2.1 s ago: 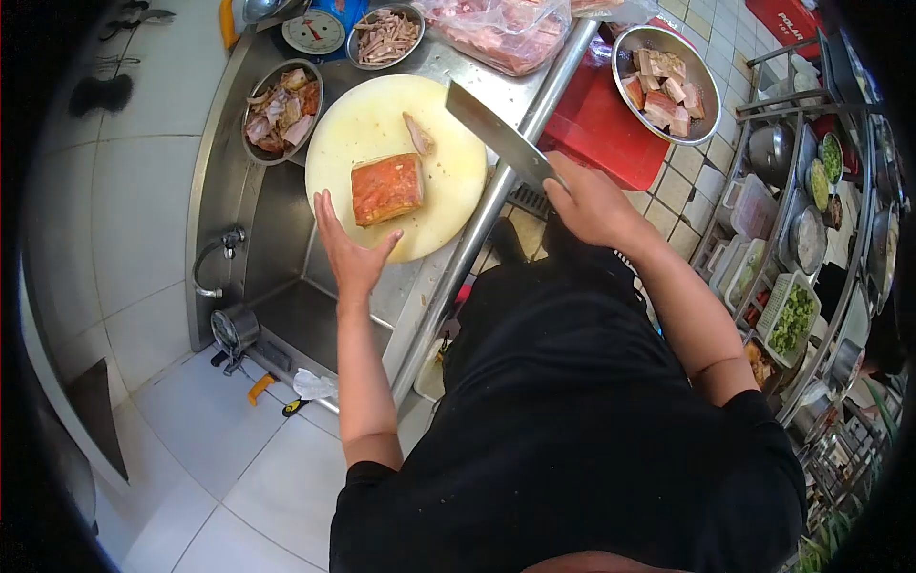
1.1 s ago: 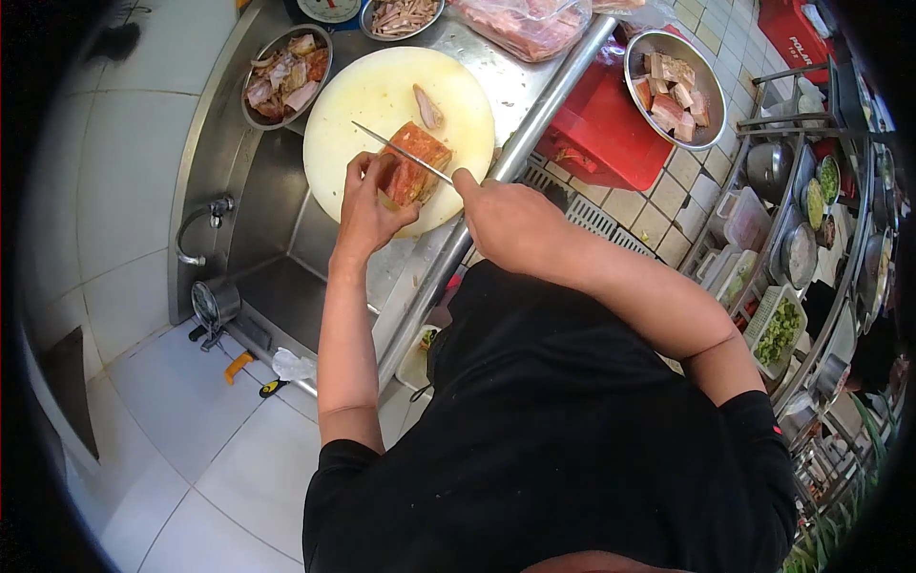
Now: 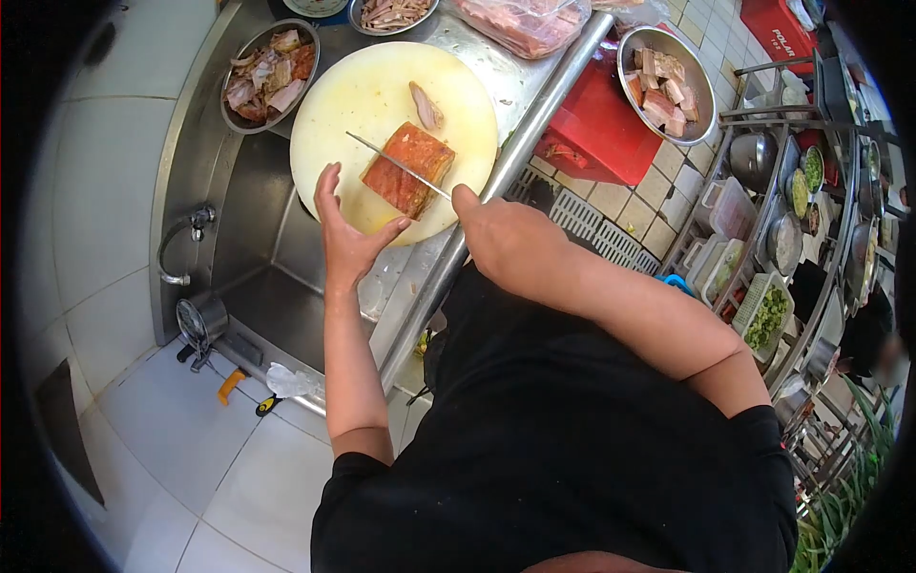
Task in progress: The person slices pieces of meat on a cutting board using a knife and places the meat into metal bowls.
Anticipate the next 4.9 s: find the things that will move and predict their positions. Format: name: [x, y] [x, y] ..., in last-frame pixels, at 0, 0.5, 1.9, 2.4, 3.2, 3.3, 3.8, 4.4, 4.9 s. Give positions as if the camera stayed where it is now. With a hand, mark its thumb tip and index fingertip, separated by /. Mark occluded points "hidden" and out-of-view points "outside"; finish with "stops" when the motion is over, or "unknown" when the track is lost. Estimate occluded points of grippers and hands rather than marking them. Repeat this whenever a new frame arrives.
steel cleaver: [401, 166] [400, 167] [404, 156] [406, 155] [411, 155] [409, 155] [412, 154] [383, 140] [402, 149]
left hand: [410, 221]/[342, 166] [392, 226]/[321, 181] [420, 209]/[392, 156] [384, 210]/[341, 163] [425, 204]/[397, 156] stops
right hand: [482, 228]/[480, 212] [482, 230]/[481, 215] [486, 222]/[483, 205] [487, 215]/[485, 204] [489, 215]/[488, 203] [489, 216]/[486, 201] [491, 213]/[490, 202] [446, 184]/[443, 172] [469, 195]/[465, 183]

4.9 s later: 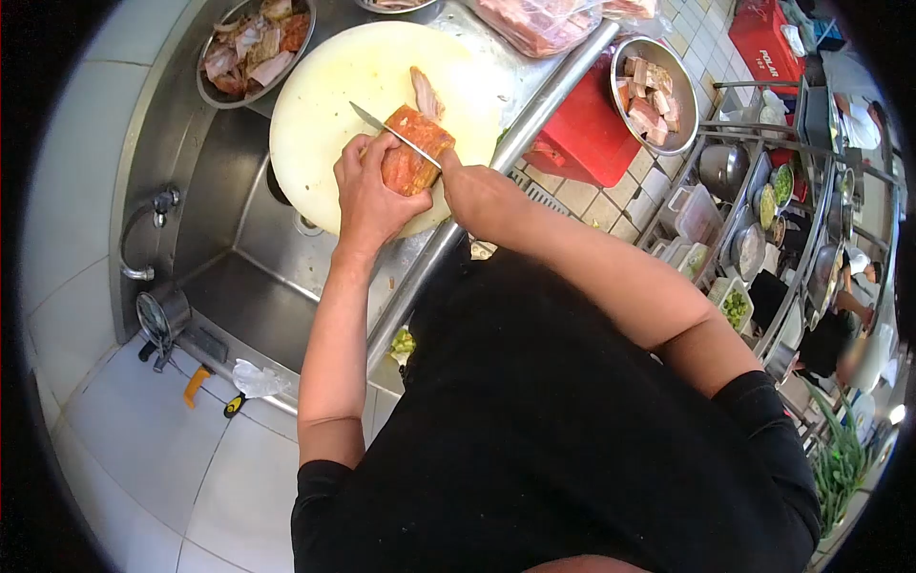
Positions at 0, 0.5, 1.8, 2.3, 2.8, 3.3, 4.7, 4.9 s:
steel cleaver: [398, 138] [422, 141] [562, 164] [569, 157] [552, 156] [397, 116] [438, 128] [443, 133]
large pork belly block: [412, 159] [365, 177] [354, 177] [354, 177] [344, 171] [371, 172] [432, 156] [432, 154]
smaller browned pork belly chunk: hidden [437, 123] [377, 70] [372, 71] stops
thin pointed pork scrap: [425, 93] [425, 93] [425, 93] [382, 61] hidden hidden hidden hidden
left hand: [420, 194]/[397, 141] [377, 199]/[365, 147] [396, 81]/[371, 58] [391, 82]/[365, 61] [358, 143]/[302, 142] [379, 203]/[346, 153] [437, 175]/[415, 135] [440, 170]/[414, 134]
right hand: [465, 193]/[461, 180] [490, 184]/[489, 171] [599, 211]/[602, 204] [607, 206]/[610, 199] [594, 199]/[599, 192] [460, 144]/[458, 136] [495, 195]/[494, 182] [501, 202]/[498, 187]

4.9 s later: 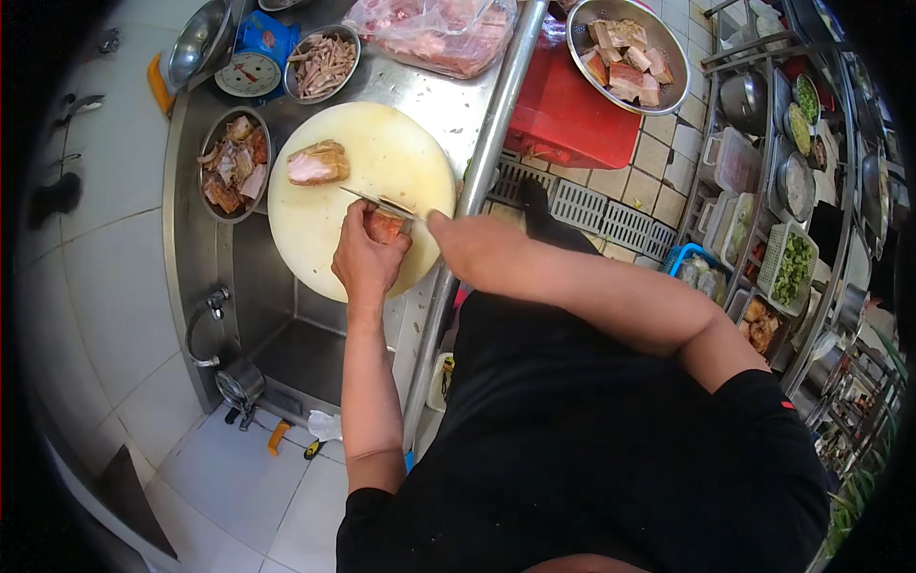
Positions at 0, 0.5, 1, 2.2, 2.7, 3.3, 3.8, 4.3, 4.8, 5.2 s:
steel cleaver: [384, 205] [397, 198] [396, 219] [400, 211] [387, 223] [375, 216] [399, 207] [415, 221] [421, 232] [415, 227]
large pork belly block: [386, 223] [392, 234] [390, 234] [390, 241] [390, 242] [391, 241] [343, 255] [348, 258] [366, 250] [354, 229]
left hand: [405, 231]/[372, 207] [407, 245]/[375, 213] [408, 245]/[375, 215] [404, 255]/[375, 224] [406, 251]/[378, 223] [404, 248]/[378, 220] [353, 260]/[316, 234] [330, 250]/[318, 236] [368, 266]/[324, 244] [381, 255]/[349, 228]
right hand: [458, 247]/[453, 232] [469, 241]/[464, 227] [475, 264]/[472, 249] [471, 251]/[470, 237] [471, 271]/[462, 253] [447, 254]/[442, 240] [464, 243]/[464, 231] [484, 248]/[481, 237] [484, 260]/[481, 247] [480, 261]/[477, 246]

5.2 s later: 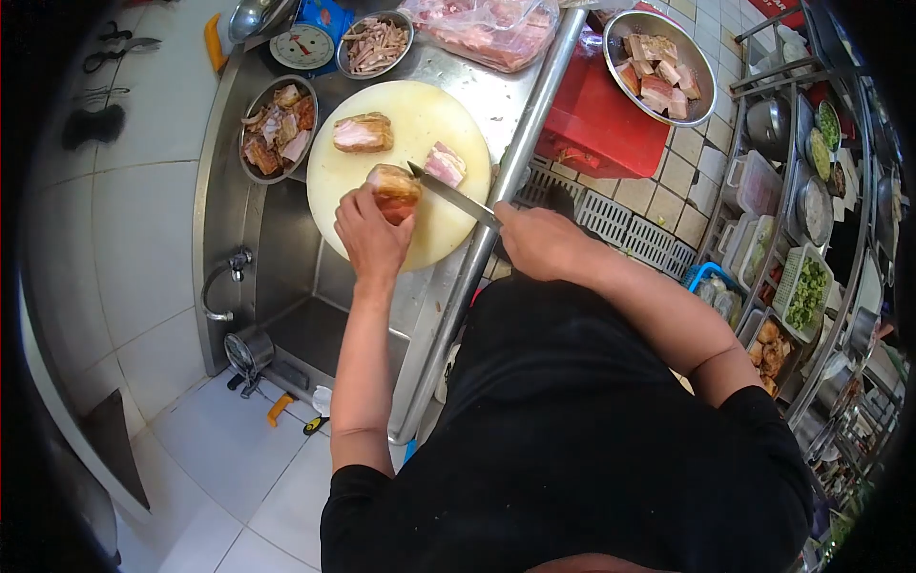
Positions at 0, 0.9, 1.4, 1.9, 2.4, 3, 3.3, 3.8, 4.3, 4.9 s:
steel cleaver: [454, 195] [413, 203] [401, 196] [406, 188] [426, 192] [442, 201] [443, 187] [452, 203] [464, 220] [449, 208]
large pork belly block: [394, 192] [412, 211] [411, 212] [411, 208] [373, 216] [352, 224] [364, 222] [382, 218] [383, 222] [398, 218]
left hand: [416, 224]/[388, 192] [429, 225]/[400, 191] [430, 223]/[400, 190] [427, 224]/[401, 197] [383, 228]/[360, 202] [426, 208]/[432, 185] [411, 190]/[419, 153] [384, 245]/[359, 200] [416, 238]/[369, 200] [416, 238]/[374, 217]
right hand: [513, 233]/[511, 221] [494, 257]/[489, 239] [477, 241]/[471, 228] [475, 234]/[470, 220] [488, 228]/[480, 212] [486, 231]/[465, 198] [500, 224]/[480, 199] [512, 232]/[500, 215] [505, 241]/[494, 224] [513, 244]/[502, 225]

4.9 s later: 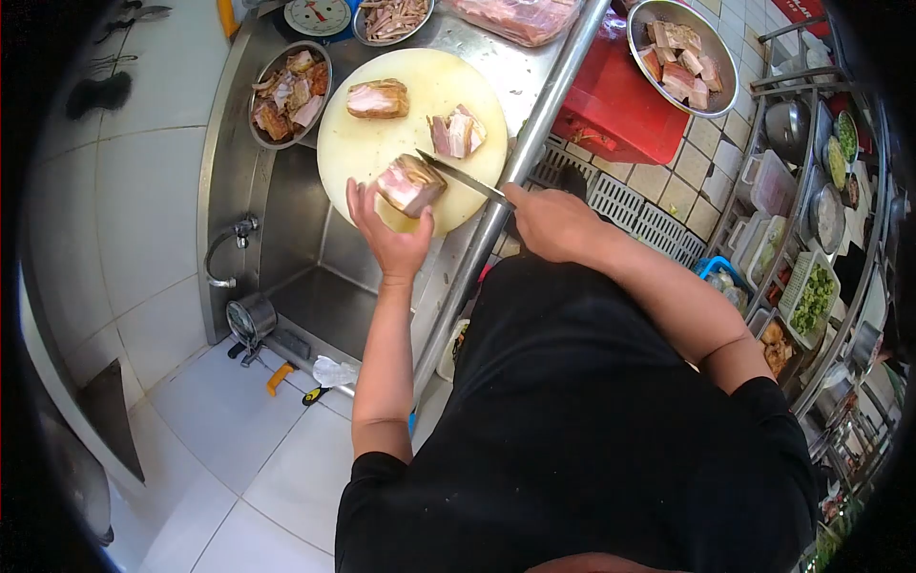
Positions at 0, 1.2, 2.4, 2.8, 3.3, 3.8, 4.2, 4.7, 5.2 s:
steel cleaver: [464, 178] [414, 167] [417, 169] [412, 165] [429, 178] [535, 114] [595, 125] [610, 113] [594, 118]
large pork belly block: [411, 185] [421, 189] [420, 185] [424, 185] [379, 195] [358, 191] stops
pink pork trimmings: hidden hidden hidden hidden [414, 142] [421, 135] [415, 146] [274, 104] hidden
left hand: [428, 207]/[386, 182] [443, 211]/[406, 169] [443, 207]/[408, 169] [443, 207]/[410, 170] [394, 209]/[361, 176] [442, 158]/[412, 126] [426, 167]/[412, 140] [278, 94]/[250, 101] [399, 210]/[353, 170]
right hand: [528, 218]/[517, 198] [500, 213]/[490, 191] [493, 217]/[486, 204] [472, 204]/[468, 192] [489, 207]/[468, 180] [591, 168]/[579, 139] [633, 181]/[624, 150] [647, 173]/[640, 145] [634, 178]/[625, 152]

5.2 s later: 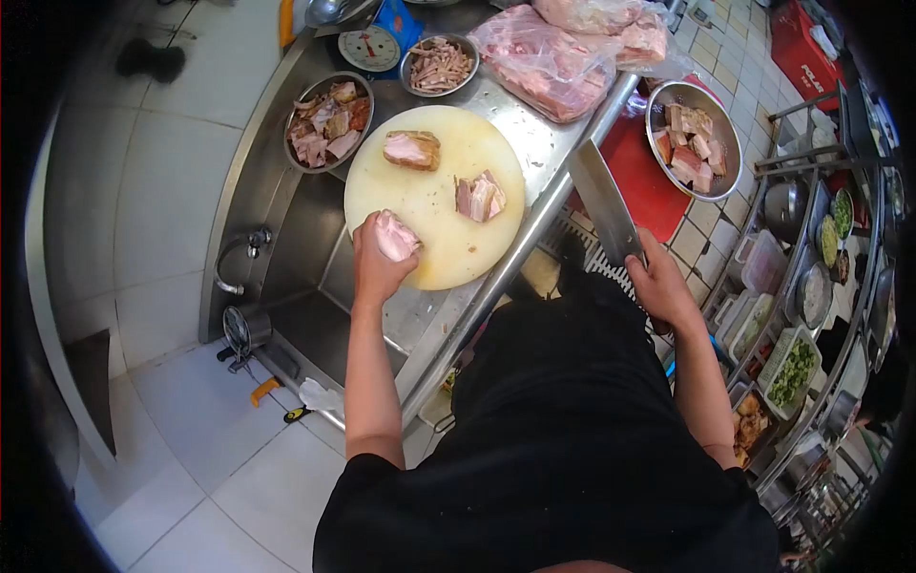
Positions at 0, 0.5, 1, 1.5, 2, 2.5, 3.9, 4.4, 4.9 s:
steel cleaver: [605, 202] [572, 208] [577, 212] [565, 218] [538, 221] [494, 245] [438, 221] [447, 226] [449, 222]
large pork belly block: [395, 236] [351, 259] [389, 253] [445, 246] [434, 233] [429, 236] [444, 241] stops
left hand: [415, 258]/[380, 212] [319, 267]/[378, 210] [423, 265]/[361, 210] [456, 291]/[407, 226] [406, 219]/[443, 226] [448, 250]/[413, 219] [461, 254]/[435, 220] stops
right hand: [633, 260]/[628, 235] [612, 260]/[601, 235] [614, 270]/[609, 243] [605, 274]/[600, 245] [584, 270]/[578, 240] [548, 281]/[541, 257] [504, 271]/[501, 261] [500, 274]/[500, 261] [501, 268]/[497, 251]

